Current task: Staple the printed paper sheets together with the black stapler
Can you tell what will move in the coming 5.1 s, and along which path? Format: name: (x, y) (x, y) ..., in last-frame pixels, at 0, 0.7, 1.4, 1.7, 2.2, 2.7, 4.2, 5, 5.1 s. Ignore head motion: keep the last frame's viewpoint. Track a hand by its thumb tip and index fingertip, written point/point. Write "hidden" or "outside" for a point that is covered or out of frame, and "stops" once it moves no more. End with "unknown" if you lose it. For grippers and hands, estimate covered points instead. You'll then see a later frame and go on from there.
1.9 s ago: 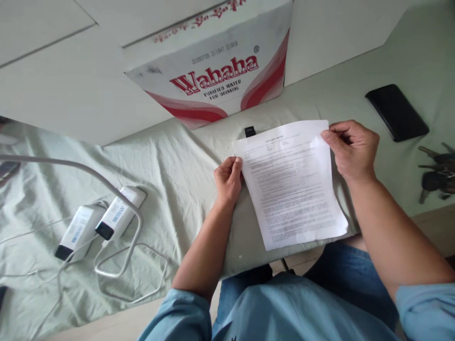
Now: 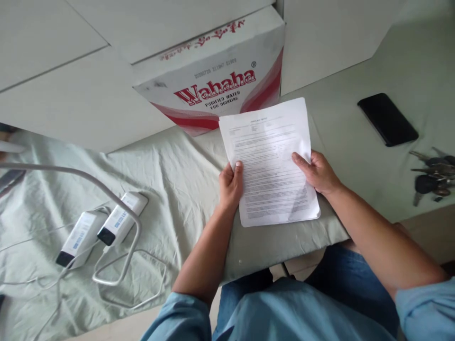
stack of printed paper sheets: (271, 165) (286, 202) (290, 206) (293, 209) (295, 212) (304, 216) (305, 210) (283, 192) (281, 190)
left hand: (240, 159)/(243, 167) (241, 160)/(244, 170) (246, 163)/(246, 175) (244, 161)/(245, 174) (249, 164)/(248, 169) (253, 171)/(252, 169) (253, 167)/(258, 161) (245, 162)/(234, 173) (242, 159)/(232, 173)
right hand: (293, 155)/(290, 159) (299, 170)/(303, 177) (303, 153)/(309, 160) (304, 151)/(308, 160) (304, 154)/(318, 164) (309, 157)/(322, 165) (304, 156)/(307, 160) (302, 151)/(309, 145) (301, 154)/(309, 148)

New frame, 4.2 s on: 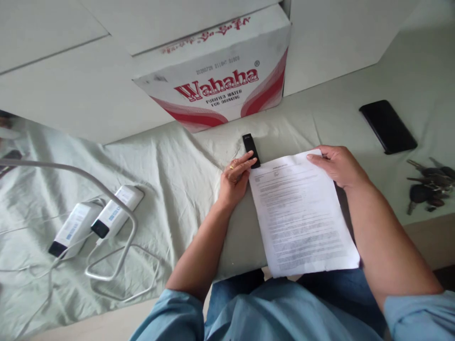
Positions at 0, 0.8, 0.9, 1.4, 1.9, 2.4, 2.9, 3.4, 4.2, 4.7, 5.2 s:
stack of printed paper sheets: (300, 213) (279, 194) (277, 192) (283, 190) (282, 193) (281, 193) (277, 193) (276, 193) (275, 194) (273, 194) (278, 203)
left hand: (250, 167)/(256, 162) (243, 162)/(231, 173) (240, 159)/(229, 172) (232, 159)/(230, 177) (230, 160)/(228, 178) (231, 159)/(230, 177) (227, 160)/(223, 180) (229, 159)/(223, 181) (233, 159)/(224, 181) (234, 159)/(226, 179) (234, 158)/(228, 177)
right hand: (302, 159)/(305, 163) (300, 154)/(307, 148) (299, 157)/(307, 152) (308, 149)/(317, 158) (305, 152)/(311, 162) (304, 152)/(312, 163) (307, 149)/(311, 153) (304, 148)/(310, 155) (301, 150)/(306, 156) (297, 149)/(300, 142) (295, 151)/(302, 158)

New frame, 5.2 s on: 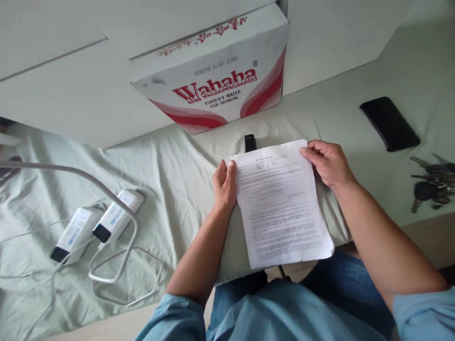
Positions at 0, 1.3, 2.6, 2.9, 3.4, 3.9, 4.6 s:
stack of printed paper sheets: (279, 204) (280, 219) (286, 228) (290, 225) (295, 213) (301, 210) (303, 220)
left hand: (234, 159)/(229, 178) (243, 161)/(244, 168) (246, 172)/(248, 174) (244, 171)/(248, 173) (246, 166)/(250, 167) (241, 169)/(252, 157) (238, 164)/(243, 158)
right hand: (296, 151)/(302, 158) (298, 158)/(300, 166) (298, 166)/(298, 171) (299, 161)/(298, 167) (303, 153)/(305, 153) (305, 153)/(312, 157) (310, 164)/(311, 165)

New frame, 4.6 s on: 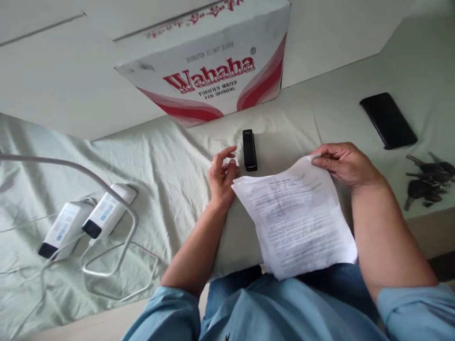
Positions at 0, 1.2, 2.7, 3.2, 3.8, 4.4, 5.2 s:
stack of printed paper sheets: (299, 217) (289, 184) (286, 186) (285, 187) (286, 191) (280, 189) (286, 196)
left hand: (234, 159)/(239, 153) (237, 156)/(234, 167) (234, 157)/(235, 169) (236, 157)/(236, 169) (235, 157)/(236, 169) (233, 157)/(235, 169) (236, 157)/(229, 174)
right hand: (308, 160)/(308, 161) (313, 143)/(320, 144) (308, 142)/(316, 148) (306, 143)/(315, 152) (305, 146)/(313, 154) (303, 145)/(307, 147) (300, 148)/(307, 153)

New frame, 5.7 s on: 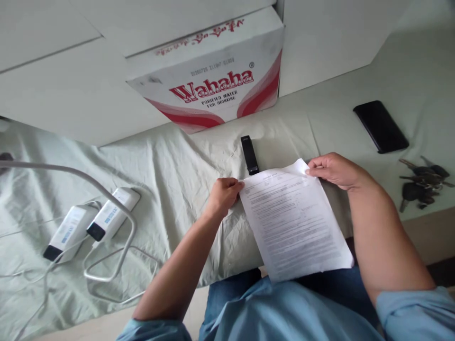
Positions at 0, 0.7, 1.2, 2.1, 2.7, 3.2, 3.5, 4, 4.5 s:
stack of printed paper sheets: (294, 221) (299, 214) (309, 223) (283, 209) (285, 206) (285, 205) (286, 205) (284, 205) (282, 204)
left hand: (244, 183)/(237, 193) (246, 170)/(245, 179) (246, 163)/(245, 154) (229, 177)/(226, 160) (229, 173)/(233, 172) (229, 173)/(234, 171) (229, 173)/(236, 170) (227, 175)/(240, 167) (216, 169)/(224, 179)
right hand: (298, 171)/(313, 179) (306, 163)/(315, 170) (308, 162)/(316, 167) (291, 163)/(295, 167) (293, 159)/(296, 162) (296, 156)/(297, 159) (295, 157)/(298, 160) (292, 157)/(296, 160) (292, 160)/(295, 163)

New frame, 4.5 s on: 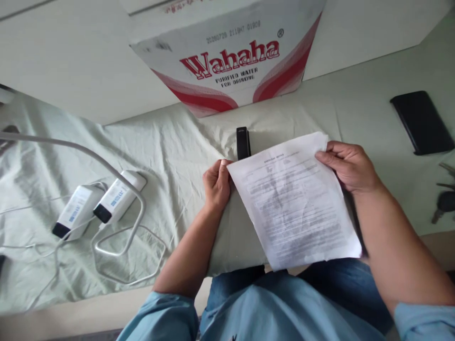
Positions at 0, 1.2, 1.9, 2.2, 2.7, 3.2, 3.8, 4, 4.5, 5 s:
stack of printed paper sheets: (296, 202) (290, 196) (291, 196) (291, 196) (289, 196) (289, 197) (288, 196) (288, 196) stops
left hand: (227, 159)/(234, 169) (237, 163)/(227, 182) stops
right hand: (314, 155)/(315, 159) (316, 147)/(319, 146) (314, 147)/(319, 146) (315, 148)/(318, 146) (314, 147)/(316, 148) (318, 146)/(324, 146) (314, 146)/(322, 147) (313, 147)/(320, 147) (312, 147)/(318, 148) (308, 147)/(315, 153)

